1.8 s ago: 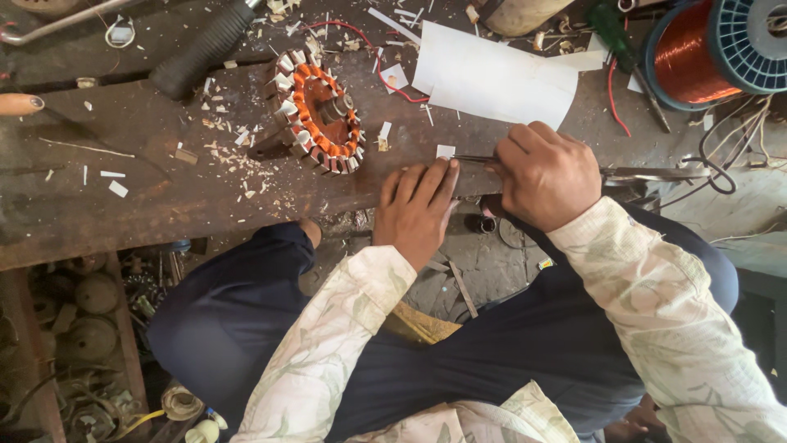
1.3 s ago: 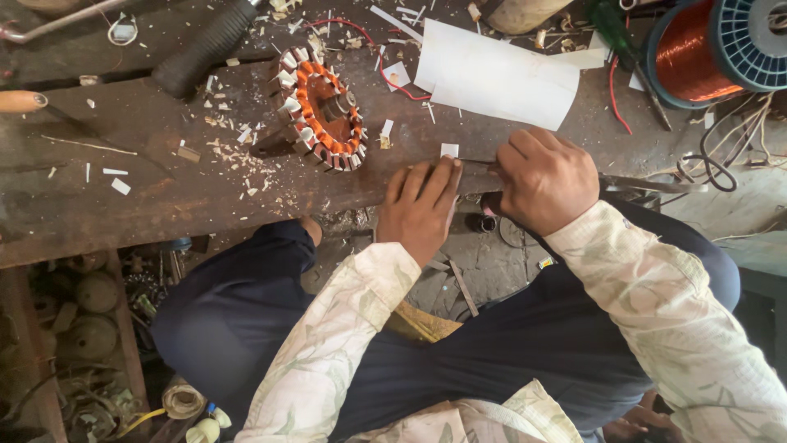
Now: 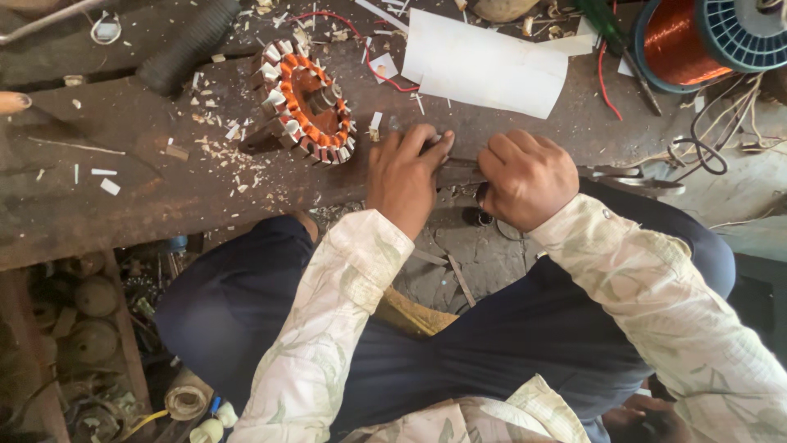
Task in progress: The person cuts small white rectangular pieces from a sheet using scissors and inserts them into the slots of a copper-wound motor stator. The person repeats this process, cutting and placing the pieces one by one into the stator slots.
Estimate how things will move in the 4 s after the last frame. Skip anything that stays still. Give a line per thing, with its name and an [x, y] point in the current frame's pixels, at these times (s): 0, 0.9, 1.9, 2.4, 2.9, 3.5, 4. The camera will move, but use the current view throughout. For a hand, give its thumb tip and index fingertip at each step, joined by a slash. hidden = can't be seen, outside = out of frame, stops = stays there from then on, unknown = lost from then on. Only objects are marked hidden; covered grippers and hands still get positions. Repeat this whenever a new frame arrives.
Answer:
large steel scissors: [588, 176] [537, 106] [514, 117] stops
small white paper piece: hidden [417, 180] [410, 184] [406, 187] [404, 190] [395, 214] [360, 189]
left hand: [440, 159]/[453, 136] [422, 208]/[430, 182] [401, 208]/[407, 186] [402, 202]/[395, 193] [391, 201]/[384, 184] [389, 219]/[390, 204] [352, 192]/[354, 175]
right hand: [495, 186]/[497, 172] [469, 119]/[467, 90] [436, 177]/[422, 158] [429, 190]/[425, 182] [422, 202]/[425, 190] [408, 227]/[397, 210] [377, 196]/[359, 173]

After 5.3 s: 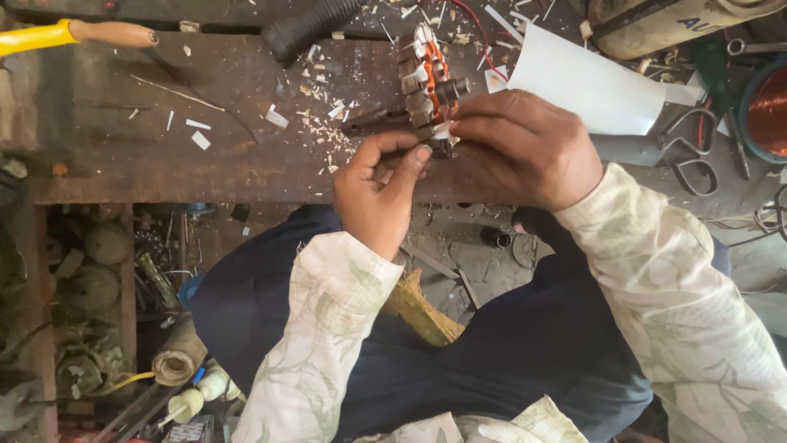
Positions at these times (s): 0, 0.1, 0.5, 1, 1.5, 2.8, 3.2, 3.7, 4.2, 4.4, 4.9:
copper-wound motor stator: [427, 89] [428, 88] [425, 89] [423, 76] [425, 78] [410, 75] [426, 75] stops
small white paper piece: [443, 129] [443, 129] [438, 126] [430, 115] hidden hidden hidden hidden hidden hidden hidden
small white paper piece: [497, 79] [497, 79] [497, 79] [497, 79] [497, 79] [533, 86] [526, 132] [519, 183] [521, 177] [526, 185] [535, 179]
left hand: [422, 150]/[414, 141] [424, 151]/[415, 140] [422, 148]/[409, 128] [415, 142]/[409, 123] [430, 137]/[394, 107] [379, 83]/[356, 100] [388, 102]/[351, 105] [505, 171]/[508, 155] [507, 177]/[512, 162] [512, 184]/[514, 173] [525, 172]/[523, 160]
right hand: [464, 147]/[458, 123] [464, 143]/[458, 125] [454, 138]/[455, 112] [445, 147]/[447, 108] [476, 119]/[468, 88] [531, 87]/[551, 78] [550, 125]/[561, 104] [533, 187]/[535, 163] [538, 184]/[534, 163] [536, 195]/[549, 184] [553, 181]/[549, 170]

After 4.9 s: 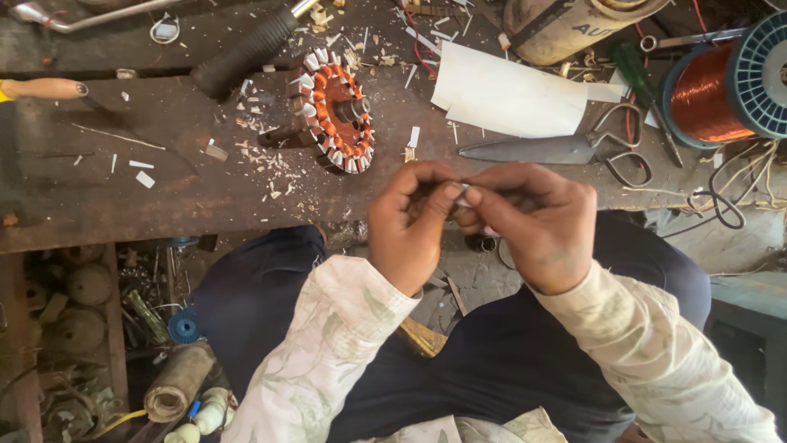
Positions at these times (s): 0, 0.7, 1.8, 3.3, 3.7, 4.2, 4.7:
small white paper piece: [462, 194] [473, 146] [546, 132] [487, 167] [491, 179] [475, 187] [493, 199]
left hand: [453, 188]/[452, 177] [463, 154]/[463, 142] [492, 152]/[489, 140] [479, 180]/[481, 158] [480, 182]/[477, 174] [467, 180]/[468, 181] [483, 200]/[478, 200]
right hand: [477, 195]/[474, 184] [487, 145]/[498, 138] [554, 151]/[564, 131] [507, 179]/[511, 163] [502, 188]/[510, 174] [482, 190]/[490, 174] [498, 199]/[500, 189]

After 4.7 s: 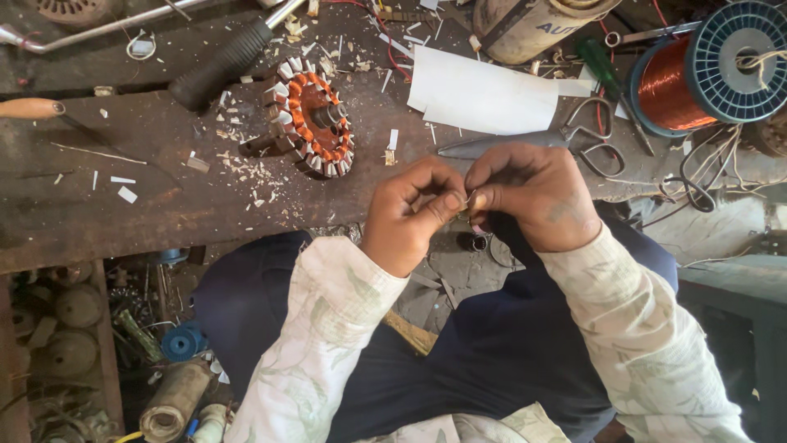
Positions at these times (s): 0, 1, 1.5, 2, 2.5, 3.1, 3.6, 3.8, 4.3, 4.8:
large steel scissors: [547, 144] [565, 149] [573, 163] [567, 170] [563, 166] [564, 184] [560, 185] [568, 178] [563, 176] [560, 176]
small white paper piece: [470, 198] [428, 170] [430, 173] [429, 172] [428, 171] [424, 168] [426, 165] [423, 174] stops
left hand: [461, 200]/[456, 200] [446, 212]/[433, 180] [424, 215]/[434, 181] [425, 216]/[435, 182] [441, 214]/[434, 186] [434, 197]/[428, 176] [420, 183]/[431, 159] [438, 185]/[419, 163] [432, 193]/[417, 168] [444, 229]/[428, 187]
right hand: [475, 198]/[476, 188] [492, 161]/[488, 142] [487, 176]/[480, 168] [484, 178]/[473, 169] [487, 174]/[480, 164] [484, 193]/[479, 181] [480, 205]/[480, 190] [494, 198]/[486, 184] [484, 186]/[469, 175] [480, 186]/[467, 175]

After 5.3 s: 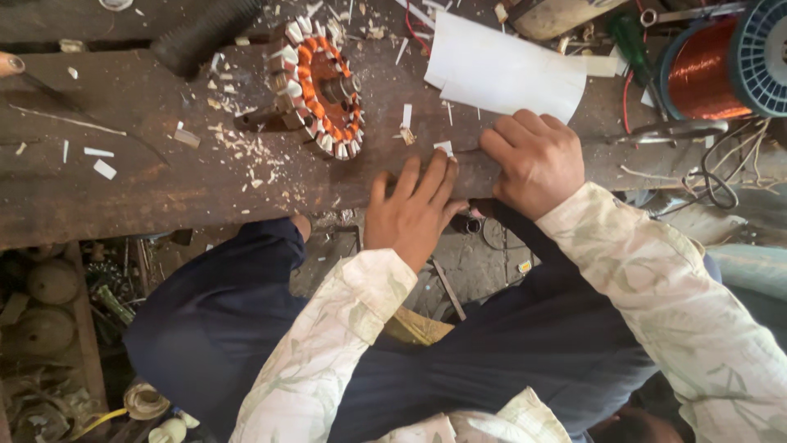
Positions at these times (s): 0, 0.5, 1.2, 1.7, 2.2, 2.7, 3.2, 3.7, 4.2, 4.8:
large steel scissors: [593, 141] [584, 122] [583, 159] [596, 161] [591, 166] [569, 139] [552, 125] stops
small white paper piece: [444, 149] [439, 143] [446, 148] [451, 152] [452, 152] [447, 139] [434, 155] [450, 152] [410, 161] [363, 186]
left hand: [462, 205]/[449, 160] [456, 199]/[444, 154] [428, 172]/[452, 142] [443, 157]/[454, 141] [443, 155]/[454, 137] [440, 174]/[440, 155] [427, 168]/[425, 123] [441, 160]/[423, 133] [398, 166]/[399, 149] [361, 184]/[360, 169]
right hand: [504, 166]/[495, 151] [473, 141]/[466, 121] [494, 190]/[485, 161] [499, 185]/[496, 157] [496, 197]/[487, 165] [501, 134]/[513, 103] [469, 152]/[466, 127] [468, 157]/[459, 118] [429, 163]/[428, 138] [382, 198]/[369, 179]

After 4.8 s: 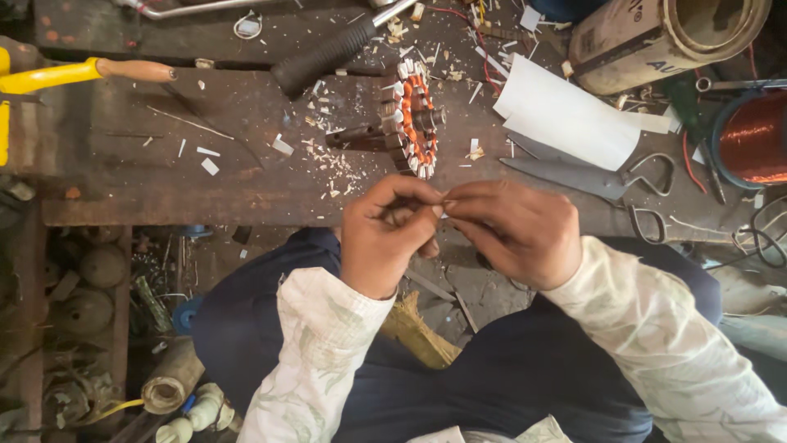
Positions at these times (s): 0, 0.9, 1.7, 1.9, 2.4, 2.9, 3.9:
small white paper piece: [440, 210] hidden [409, 142] hidden hidden hidden hidden
left hand: [436, 208]/[436, 195] [393, 154]/[386, 142] [389, 156]/[382, 139] [388, 154]/[386, 139] [383, 143]/[387, 135] [386, 152]/[388, 144] [391, 176]/[388, 172]
right hand: [458, 223]/[454, 206] [420, 144]/[415, 127] [423, 150]/[422, 123] [431, 153]/[415, 134] [421, 144]/[422, 127] [417, 151]/[424, 143] [418, 193]/[422, 152]

